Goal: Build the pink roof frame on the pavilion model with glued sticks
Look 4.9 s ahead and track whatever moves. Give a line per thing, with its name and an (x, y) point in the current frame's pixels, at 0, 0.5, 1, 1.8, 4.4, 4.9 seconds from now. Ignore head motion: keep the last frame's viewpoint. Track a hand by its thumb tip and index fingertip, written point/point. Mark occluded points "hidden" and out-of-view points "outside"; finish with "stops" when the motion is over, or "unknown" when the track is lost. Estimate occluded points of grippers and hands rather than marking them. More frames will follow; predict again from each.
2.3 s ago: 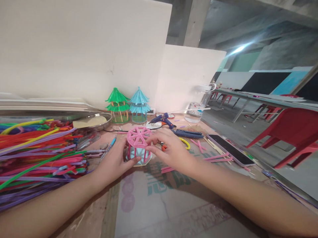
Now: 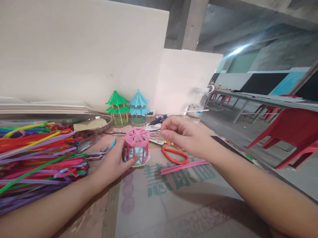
right hand: (160, 132)/(163, 135) (152, 148)/(148, 143) (148, 150)/(149, 155) (159, 134)/(159, 140) (167, 136)/(159, 141) (160, 144)/(156, 137)

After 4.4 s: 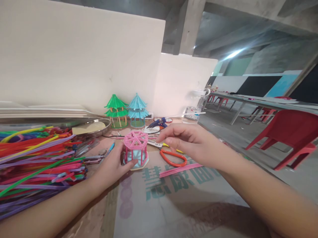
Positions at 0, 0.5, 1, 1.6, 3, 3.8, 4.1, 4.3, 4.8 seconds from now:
right hand: (164, 139)/(157, 144) (157, 147)/(154, 141) (150, 154)/(148, 148) (146, 157)/(144, 156) (145, 156)/(148, 155) (140, 165)/(138, 167) (141, 165)/(138, 166) stops

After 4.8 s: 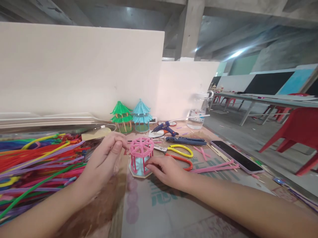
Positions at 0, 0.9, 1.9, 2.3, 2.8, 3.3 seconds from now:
left hand: (122, 140)/(128, 149) (123, 141)/(123, 149) (138, 171)/(142, 155) (118, 168)/(125, 168) (102, 181)/(115, 170) unknown
right hand: (147, 166)/(144, 171) (147, 166)/(146, 172) (150, 160)/(147, 164) (152, 157)/(152, 164) (152, 157)/(153, 164) (153, 158)/(156, 164)

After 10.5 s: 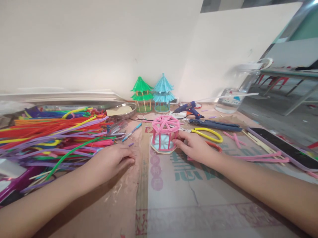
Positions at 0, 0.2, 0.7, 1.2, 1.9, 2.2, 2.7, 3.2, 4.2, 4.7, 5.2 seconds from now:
pink pavilion model: (165, 134) (165, 134) (165, 133) (162, 134) (163, 132) (163, 132) (163, 132) (166, 133) (165, 137) (171, 136) (169, 138)
pink pipe cleaner: (239, 157) (239, 157) (239, 157) (239, 157) (239, 157) (239, 157) (191, 151) (251, 126) (240, 129) (233, 138) (222, 131)
left hand: (132, 159)/(133, 165) (133, 161)/(137, 166) (134, 158)/(137, 163) (128, 163)/(127, 168) (162, 140)/(163, 121) (161, 138)/(163, 123) (163, 141)/(163, 125) (161, 142)/(161, 125) (165, 147)/(165, 129) unknown
right hand: (174, 141)/(174, 144) (173, 140)/(174, 144) (174, 141)/(174, 144) (171, 139)/(172, 143) (203, 125)/(197, 125) (205, 149)/(200, 149) (194, 153)/(195, 154) (206, 137)/(196, 143) (189, 125)/(185, 129) (183, 131)/(171, 136) (181, 131)/(169, 134)

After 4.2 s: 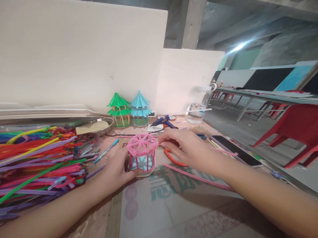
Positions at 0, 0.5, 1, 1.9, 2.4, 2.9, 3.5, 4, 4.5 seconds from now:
pink pavilion model: (142, 155) (145, 156) (144, 156) (146, 155) (145, 155) (130, 146) (135, 147) (138, 147) (138, 147)
pink pipe cleaner: (199, 145) (194, 154) (186, 148) (195, 149) (202, 146) (200, 163) (196, 161) stops
dark blue hot glue gun: (163, 121) (163, 121) (163, 121) (163, 121) (163, 121) (163, 121) (161, 120) (170, 113) (177, 148)
right hand: (162, 143)/(159, 147) (155, 150)/(145, 155) (154, 150)/(143, 154) (155, 146)/(148, 154) (158, 142)/(150, 147) (172, 149)/(168, 154) (163, 126)/(164, 123) (166, 121)/(167, 123) (166, 157)/(168, 158)

